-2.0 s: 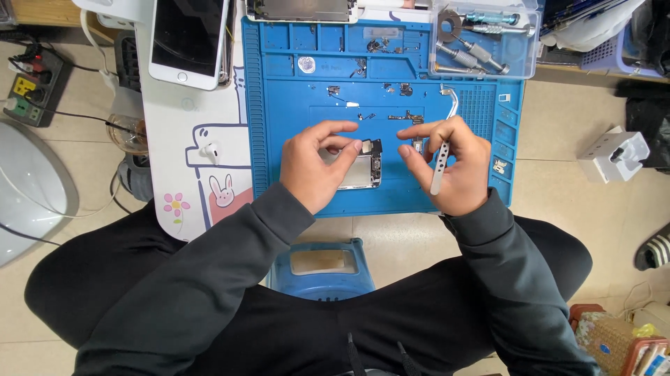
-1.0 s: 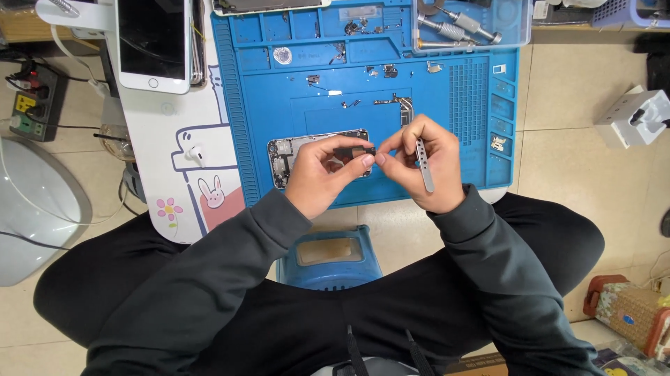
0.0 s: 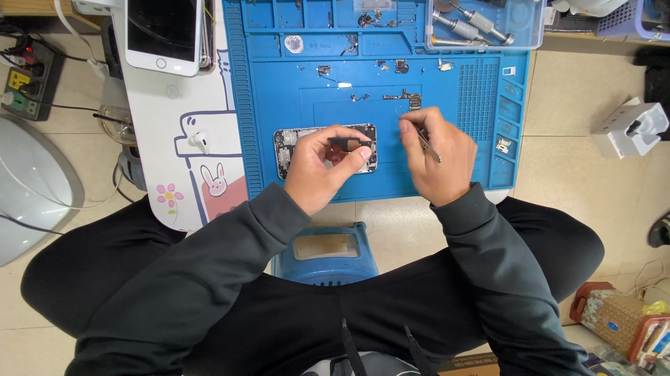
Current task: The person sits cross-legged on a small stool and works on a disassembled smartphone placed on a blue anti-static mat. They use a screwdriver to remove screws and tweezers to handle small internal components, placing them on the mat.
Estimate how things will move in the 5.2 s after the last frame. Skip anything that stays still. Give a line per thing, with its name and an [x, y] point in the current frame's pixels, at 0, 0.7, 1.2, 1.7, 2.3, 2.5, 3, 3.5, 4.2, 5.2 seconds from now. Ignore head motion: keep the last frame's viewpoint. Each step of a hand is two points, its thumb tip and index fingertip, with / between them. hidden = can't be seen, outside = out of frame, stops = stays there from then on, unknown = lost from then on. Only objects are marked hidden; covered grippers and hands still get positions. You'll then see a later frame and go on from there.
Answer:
curved metal tweezers with perforated handle: [425, 143] [463, 146] [421, 152] [424, 155] [419, 157] [420, 155] [417, 158] [415, 162] [414, 165] [410, 151]
left hand: [369, 152]/[371, 140] [375, 160]/[378, 151] [360, 148]/[365, 136] [361, 147]/[366, 133] [360, 146]/[364, 131] [362, 149]/[365, 133] [361, 150]/[366, 135] [363, 150]/[368, 137] [364, 151]/[369, 137] [360, 146]/[367, 146]
right hand: [405, 121]/[403, 124] [427, 133]/[415, 129] [395, 147]/[393, 137] [390, 144]/[394, 140] [384, 147]/[386, 145] [383, 146]/[386, 145] [379, 146]/[382, 146] [380, 146]/[380, 149] [380, 151]/[375, 153] [380, 146]/[377, 147]

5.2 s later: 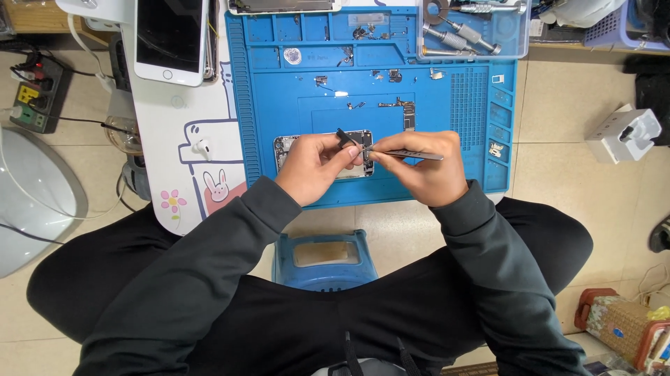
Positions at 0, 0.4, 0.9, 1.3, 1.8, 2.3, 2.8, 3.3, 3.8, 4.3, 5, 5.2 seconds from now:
curved metal tweezers with perforated handle: [404, 154] [399, 147] [393, 147] [396, 141] [399, 148] [422, 132] [418, 129] [418, 126] [506, 136] [454, 191] [412, 231] [405, 232]
small black phone speaker module: [348, 141] [345, 137] [337, 139] [340, 133] [341, 136] [334, 131] [337, 120] [335, 118] [309, 118] [334, 154] [327, 171] [325, 173]
left hand: [357, 151]/[363, 151] [350, 150]/[358, 157] [344, 149]/[354, 159] [347, 146]/[358, 153] [348, 147]/[357, 147] [338, 137]/[352, 135] [358, 124]/[355, 126] [358, 124]/[355, 125] [335, 121]/[334, 120] [358, 158]/[362, 152] [357, 176]/[360, 169] [358, 176]/[360, 168]
right hand: [375, 150]/[372, 150] [369, 153]/[366, 150] [363, 152]/[363, 148] [366, 149]/[366, 144] [369, 151]/[368, 146] [387, 132]/[391, 128] [392, 126]/[389, 123] [393, 125]/[388, 121] [472, 120]/[478, 116] [425, 172]/[423, 171] [401, 201]/[382, 207] [396, 201]/[377, 206]

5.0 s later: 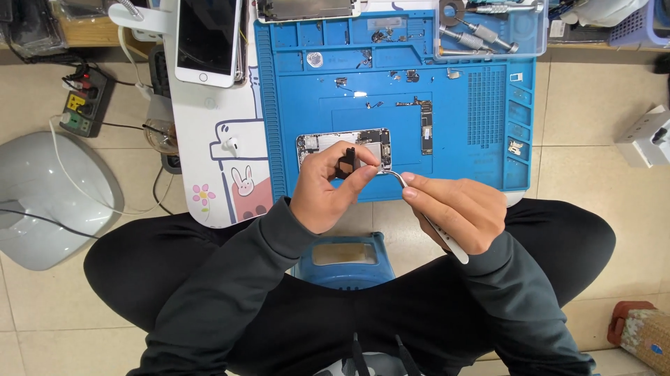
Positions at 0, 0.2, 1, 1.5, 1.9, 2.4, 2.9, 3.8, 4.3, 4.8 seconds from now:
curved metal tweezers with perforated handle: [427, 217] [420, 218] [418, 212] [414, 210] [416, 209] [415, 209] [415, 207] [475, 187] [481, 185] [427, 212]
small black phone speaker module: [347, 163] [345, 165] [347, 165] [349, 167] [346, 164] [347, 167] [346, 166] [378, 148] [377, 148] [382, 168]
left hand: [375, 167]/[378, 161] [376, 167]/[378, 160] [375, 167]/[378, 161] [378, 167]/[379, 161] [375, 166]/[376, 160] [377, 167]/[378, 161] [377, 166]/[377, 162] [379, 153]/[396, 145] [378, 154]/[390, 140] [386, 168]/[399, 152]
right hand: [417, 189]/[399, 194] [412, 189]/[394, 194] [414, 193]/[390, 194] [406, 188]/[388, 191] [405, 185]/[389, 190] [402, 187]/[388, 192] [401, 185]/[387, 190] [452, 184]/[455, 176] [453, 182]/[459, 174] [418, 191]/[409, 183]

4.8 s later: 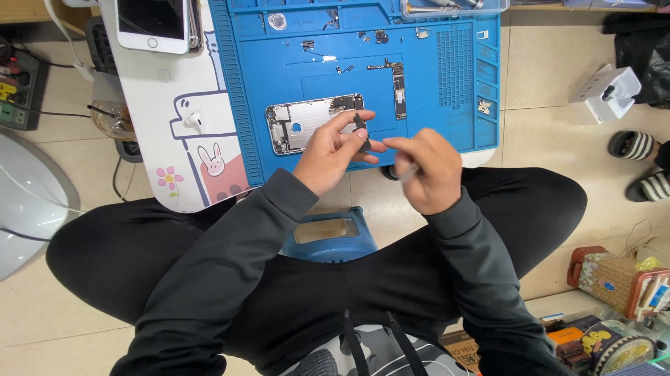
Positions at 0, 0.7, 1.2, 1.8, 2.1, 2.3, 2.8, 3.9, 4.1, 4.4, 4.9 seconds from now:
curved metal tweezers with perforated handle: [409, 172] [372, 140] [367, 140] [377, 155] [389, 149] [424, 124] [427, 115] [422, 121] [421, 122] [418, 123] [461, 108]
small black phone speaker module: [361, 133] [355, 125] [354, 132] [361, 141] [374, 137] [404, 120] [407, 116] [403, 123] [405, 123] [404, 123] [401, 126]
left hand: [365, 132]/[376, 115] [355, 131]/[365, 110] [346, 132]/[356, 122] [353, 133]/[363, 130] [343, 137]/[349, 123] [334, 137]/[340, 117] [335, 140]/[340, 112] [335, 140]/[343, 108] [335, 140]/[343, 109] [335, 140]/[342, 109] [337, 139]/[337, 113]
right hand: [399, 153]/[389, 145] [356, 142]/[355, 143] [352, 150]/[353, 142] [364, 162]/[365, 152] [376, 153]/[385, 152] [399, 134]/[410, 131] [409, 127]/[415, 118] [410, 128]/[412, 122] [409, 131]/[412, 122] [405, 133]/[409, 120] [448, 104]/[447, 108]

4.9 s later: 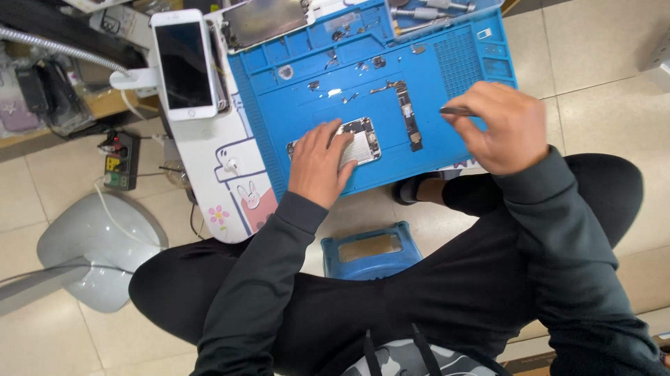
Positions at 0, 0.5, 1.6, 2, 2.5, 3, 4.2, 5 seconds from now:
curved metal tweezers with perforated handle: [459, 112] [492, 89] [475, 60] [463, 75] stops
silver precision screwdriver: [440, 3] [440, 3] [440, 3] [440, 3] outside outside [383, 92] [376, 102]
left hand: [354, 159]/[350, 136] [353, 159]/[353, 143] [374, 160]/[361, 129] [374, 161]/[362, 133] [375, 161]/[362, 126] stops
right hand: [448, 110]/[448, 114] [475, 78]/[471, 90] [470, 67]/[476, 60] [451, 56]/[455, 47] outside outside [373, 97]/[371, 94] [367, 109]/[367, 105]

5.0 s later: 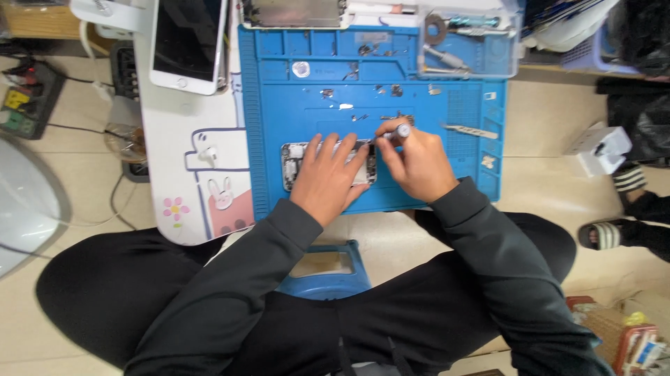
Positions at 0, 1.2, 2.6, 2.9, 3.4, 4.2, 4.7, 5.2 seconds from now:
silver precision screwdriver: [390, 135] [386, 140] [374, 145] [374, 145] [378, 138] [377, 144] [370, 144] [380, 136]
right hand: [380, 139]/[380, 134] [373, 141]/[376, 134] [372, 140]/[381, 150] [371, 140]/[380, 150] [375, 137]/[382, 141] [381, 138]/[390, 142] [378, 134]/[375, 135] [384, 135]/[379, 130]

